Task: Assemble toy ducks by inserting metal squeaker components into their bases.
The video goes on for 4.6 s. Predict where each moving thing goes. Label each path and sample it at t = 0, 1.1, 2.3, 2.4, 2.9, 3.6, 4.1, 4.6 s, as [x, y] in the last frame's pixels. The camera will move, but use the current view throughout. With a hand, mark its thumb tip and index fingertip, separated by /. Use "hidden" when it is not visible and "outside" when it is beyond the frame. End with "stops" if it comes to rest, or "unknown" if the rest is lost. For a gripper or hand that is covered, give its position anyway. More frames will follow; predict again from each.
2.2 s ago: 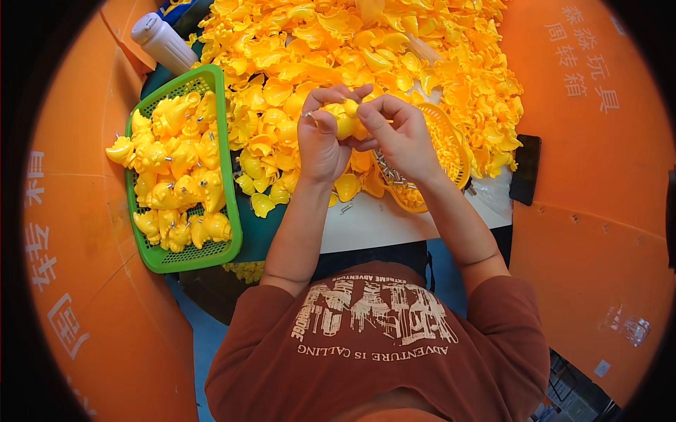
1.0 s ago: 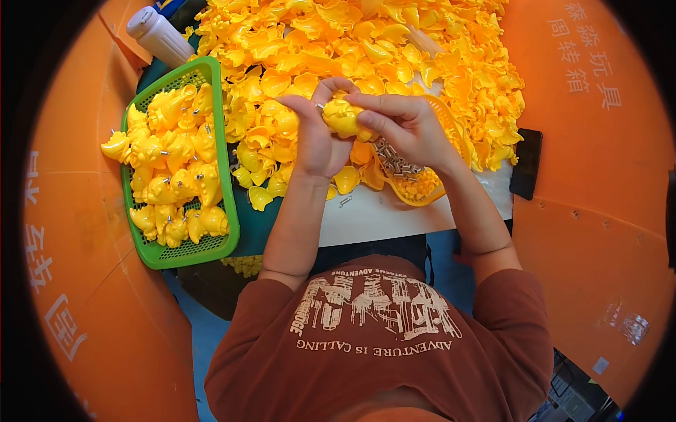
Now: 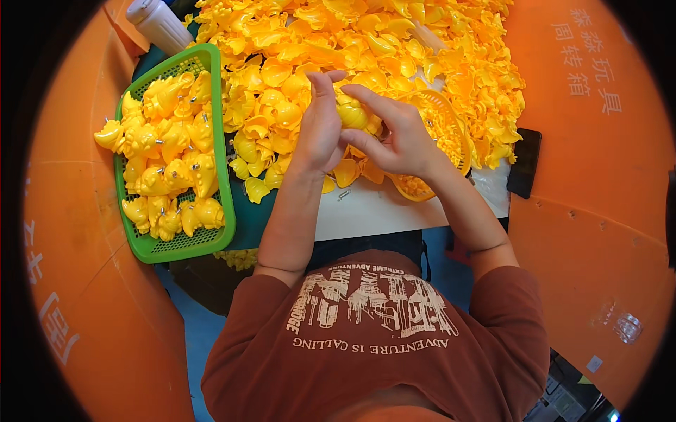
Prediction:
yellow toy duck: [353, 112] [371, 102] [344, 115] [346, 115] [345, 115] [342, 113] [353, 116] [355, 114]
left hand: [294, 76]/[343, 77] [340, 96]/[359, 73] [298, 82]/[353, 75] [299, 81]/[358, 75] [315, 81]/[359, 77] [307, 72]/[348, 72] [343, 92]/[353, 71] [316, 77]/[366, 79]
right hand: [347, 138]/[348, 90] [387, 94]/[367, 69] [356, 130]/[344, 105] [357, 131]/[346, 103] [351, 135]/[339, 104] [341, 127]/[342, 80] [371, 112]/[356, 85] [378, 126]/[363, 88]

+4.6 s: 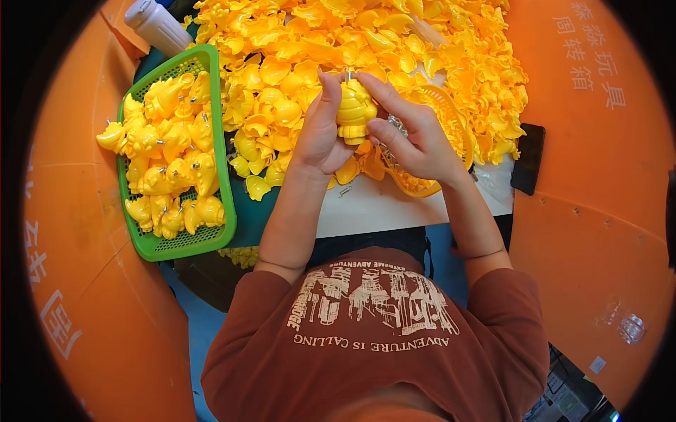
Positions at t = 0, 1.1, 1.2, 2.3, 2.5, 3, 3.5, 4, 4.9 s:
yellow toy duck: [354, 110] [363, 91] [360, 92] [374, 111] [371, 112] [359, 120] [394, 111] [236, 71] hidden
left hand: [313, 73]/[364, 75] [364, 94]/[366, 69] [363, 94]/[365, 69] [377, 125]/[369, 88] [374, 125]/[369, 90] [330, 114]/[348, 91] [398, 126]/[386, 77] [245, 73]/[212, 68] [362, 89]/[360, 71]
right hand: [377, 122]/[361, 84] [375, 116]/[372, 83] [373, 117]/[370, 82] [401, 101]/[379, 69] [398, 100]/[378, 70] [377, 97]/[363, 85] [396, 74]/[378, 76] [465, 68]/[461, 59] [425, 108]/[427, 103]

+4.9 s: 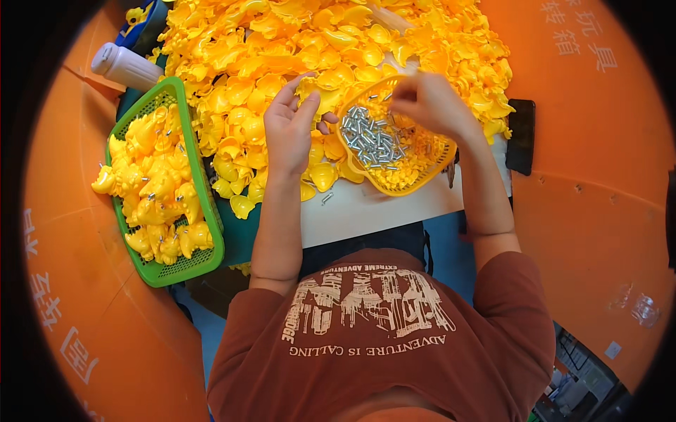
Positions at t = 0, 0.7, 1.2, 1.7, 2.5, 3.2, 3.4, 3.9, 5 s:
yellow duck body shell: [315, 102] [334, 107] [333, 108] [351, 115] [342, 104] [332, 102] [325, 103] [221, 114] [305, 98]
metal squeaker tube: hidden hidden hidden [340, 92] [323, 84] [328, 84] [318, 83] [197, 122] [288, 83]
left hand: [322, 96]/[318, 77] [339, 106]/[341, 91] [336, 107]/[338, 93] [342, 108]/[342, 94] [331, 99]/[331, 86] [324, 101]/[326, 85] [318, 99]/[320, 85] [213, 113]/[207, 109] [254, 96]/[299, 78]
right hand: [395, 101]/[397, 95] [350, 99]/[342, 89] [347, 97]/[343, 91] [367, 77]/[362, 71] [377, 98]/[380, 92] [343, 99]/[341, 89] [334, 100]/[334, 90] [275, 81]/[277, 67] [333, 107]/[330, 89]

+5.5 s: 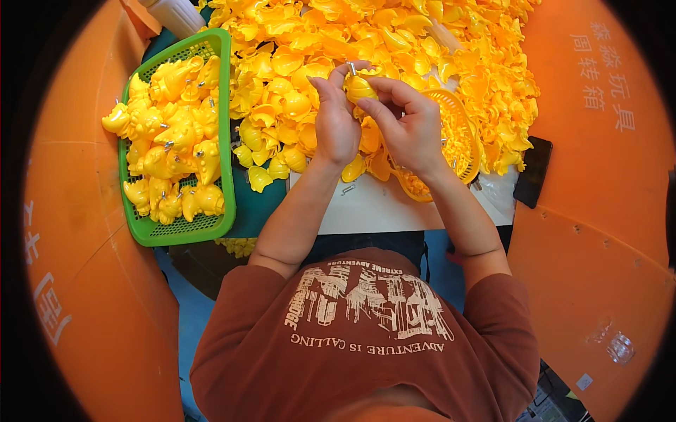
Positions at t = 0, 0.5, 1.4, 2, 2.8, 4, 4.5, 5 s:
yellow duck body shell: [355, 89] [358, 89] [371, 87] [318, 73] [356, 86] [364, 106] [366, 100] [380, 104]
metal squeaker tube: [353, 70] [356, 70] [356, 76] [295, 66] [342, 66] [365, 74] [366, 75] [366, 87]
small yellow duck belly shell: [361, 92] [361, 92] [364, 97] [328, 92] hidden hidden hidden hidden
yellow duck half shell: hidden hidden hidden hidden [384, 63] [371, 109] [369, 102] [384, 110]
left hand: [305, 77]/[361, 63] [303, 86]/[367, 63] [337, 72]/[370, 68] [286, 73]/[309, 57] [325, 69]/[352, 54] [344, 74]/[373, 69] [365, 90]/[375, 65] [387, 125]/[378, 76]
right hand: [365, 104]/[367, 87] [366, 105]/[369, 85] [366, 111]/[369, 93] [358, 48]/[362, 35] [390, 78]/[407, 45] [386, 128]/[384, 92] [387, 120]/[382, 89] [414, 100]/[399, 82]

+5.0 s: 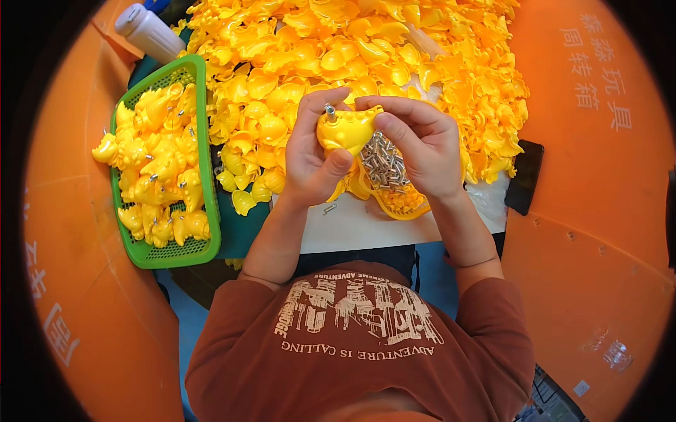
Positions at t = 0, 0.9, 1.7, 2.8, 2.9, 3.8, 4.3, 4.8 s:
yellow duck body shell: [346, 129] [349, 117] [330, 140] [311, 143] [320, 134] [336, 121] [353, 142] [380, 134]
metal squeaker tube: [331, 112] [330, 103] [298, 116] [282, 123] [294, 112] [313, 108] [336, 128] [353, 130]
yellow duck half shell: [351, 134] [352, 120] hidden hidden hidden hidden hidden hidden
left hand: [350, 153]/[344, 98] [345, 125]/[344, 94] [303, 148]/[334, 108] [244, 123]/[305, 127] [256, 116]/[312, 113] [317, 131]/[333, 84] [361, 173]/[340, 114] [370, 169]/[358, 113]
right hand: [382, 120]/[367, 102] [365, 122]/[373, 84] [357, 126]/[332, 146] [329, 156]/[329, 121] [330, 157]/[335, 116] [357, 136]/[349, 106] [368, 180]/[375, 113] [410, 135]/[404, 93]

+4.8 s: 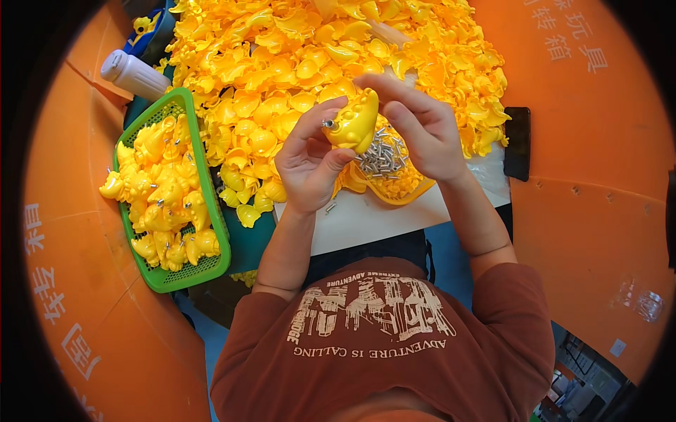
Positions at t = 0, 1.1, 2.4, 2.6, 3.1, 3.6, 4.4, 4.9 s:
metal squeaker tube: [328, 124] [338, 100] [333, 97] [331, 96] [333, 97] [336, 111] [337, 105] [334, 105]
left hand: [352, 156]/[331, 108] [365, 135]/[335, 104] [345, 131]/[334, 104] [346, 132]/[331, 103] [347, 136]/[333, 107] [352, 142]/[333, 113] stops
right hand: [381, 118]/[368, 81] [362, 75]/[356, 73] [362, 135]/[350, 90] [359, 141]/[349, 92] [364, 138]/[351, 92] [366, 153]/[354, 98] [375, 125]/[354, 96] [371, 125]/[344, 99]

